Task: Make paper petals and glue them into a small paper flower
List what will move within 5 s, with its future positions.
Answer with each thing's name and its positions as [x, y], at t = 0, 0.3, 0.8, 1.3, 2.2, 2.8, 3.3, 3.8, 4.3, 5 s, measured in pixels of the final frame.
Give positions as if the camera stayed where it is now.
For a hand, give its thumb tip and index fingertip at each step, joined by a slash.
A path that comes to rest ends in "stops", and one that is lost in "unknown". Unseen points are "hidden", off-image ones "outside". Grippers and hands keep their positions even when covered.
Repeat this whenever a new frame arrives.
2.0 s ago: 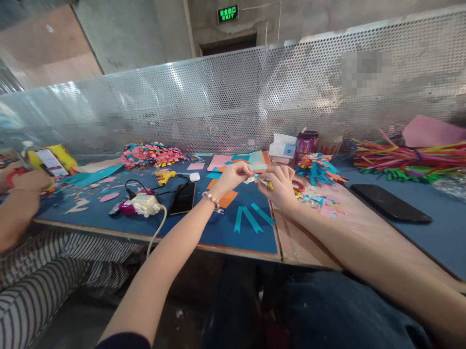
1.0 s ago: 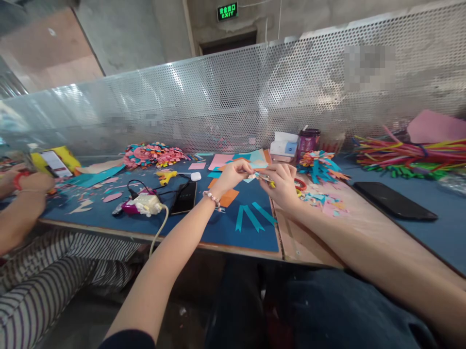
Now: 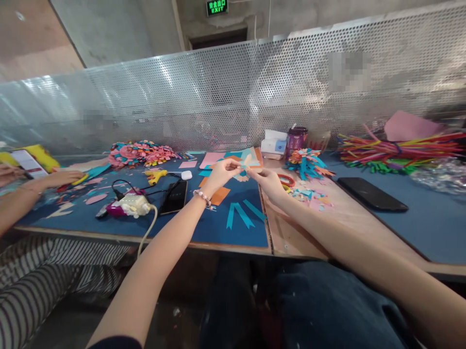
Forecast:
left hand: [244, 170]/[243, 167] [244, 171]/[242, 168] [244, 173]/[243, 170] [244, 172]/[243, 169] [245, 174]/[244, 171] [246, 175]/[245, 175] [246, 175]/[245, 177] [244, 172]/[242, 178] [213, 171]/[208, 179] [209, 187]/[207, 181]
right hand: [250, 170]/[247, 176] [249, 171]/[250, 179] [249, 173]/[249, 179] [248, 173]/[248, 179] [247, 174]/[250, 181] [246, 175]/[251, 182] [245, 177]/[248, 181] [247, 175]/[252, 183] stops

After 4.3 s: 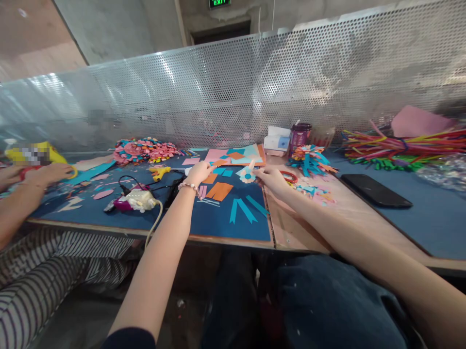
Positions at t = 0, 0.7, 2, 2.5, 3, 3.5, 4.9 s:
peach paper flower with teal center: [248, 175] [247, 179] [246, 184] stops
orange paper scrap: [210, 178] [209, 179] [209, 154] [216, 163] stops
left hand: [217, 168]/[211, 175] [212, 184]/[210, 178] [207, 155]/[212, 153] [203, 166]/[204, 164] [204, 170]/[211, 168] [208, 170]/[213, 168] [210, 170]/[214, 169]
right hand: [252, 171]/[255, 178] [251, 175]/[254, 181] [249, 182]/[250, 181] stops

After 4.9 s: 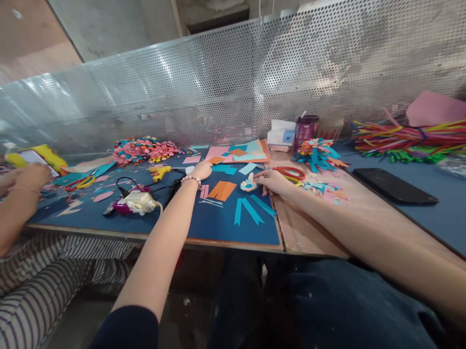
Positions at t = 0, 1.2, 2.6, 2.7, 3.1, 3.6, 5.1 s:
orange paper scrap: [216, 160] [209, 150] [218, 158] [218, 158] [218, 159] [217, 159] [243, 151]
left hand: [211, 168]/[215, 167] [204, 155]/[205, 155] [214, 161]/[216, 160] [214, 161]/[215, 161] [214, 164]/[214, 162] [215, 160]/[215, 161] [218, 167]/[219, 159]

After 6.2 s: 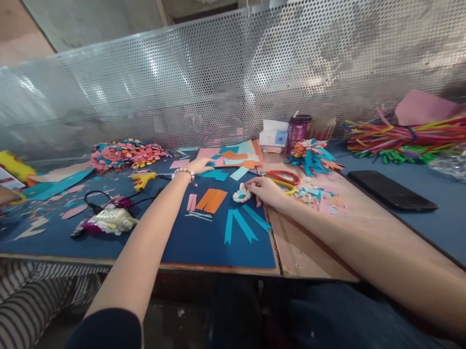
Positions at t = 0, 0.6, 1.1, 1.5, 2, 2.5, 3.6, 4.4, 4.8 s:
teal paper piece: [217, 162] [217, 161] [211, 157] [222, 167] [228, 173] [230, 175] [230, 175] [232, 171] [230, 177]
left hand: [214, 169]/[216, 161] [206, 168]/[214, 161] [208, 160]/[210, 155] [223, 171]/[225, 162] [223, 176]/[226, 175] [230, 179]/[228, 178] [228, 177]/[231, 172] [227, 180]/[229, 171] [227, 182]/[226, 174]
right hand: [246, 186]/[244, 188] [247, 186]/[245, 188] [246, 170]/[251, 175] [228, 170]/[224, 164] [234, 172]/[233, 173] [237, 173]/[236, 172] [238, 172]/[233, 170] [240, 172]/[240, 170] [238, 176]/[238, 179]

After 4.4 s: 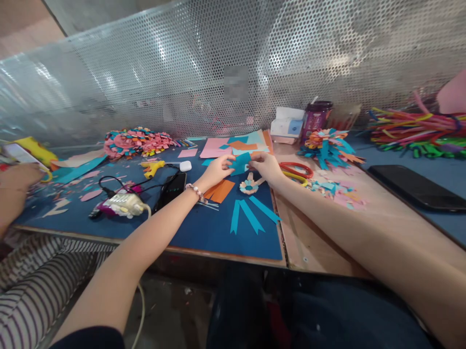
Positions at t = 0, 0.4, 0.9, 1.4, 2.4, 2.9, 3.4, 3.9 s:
right hand: [249, 162]/[250, 160] [247, 166]/[247, 170] [247, 169]/[241, 161] stops

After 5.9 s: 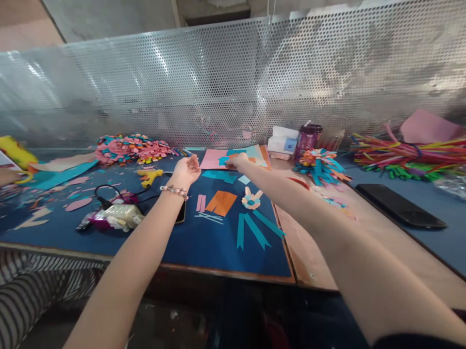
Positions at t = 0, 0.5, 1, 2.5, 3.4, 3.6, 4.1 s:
left hand: [193, 159]/[195, 153] [199, 162]/[199, 156] [210, 165]/[212, 162] [215, 166]/[219, 164] [224, 185]/[223, 180] [231, 184]/[230, 184] [242, 187]/[241, 183]

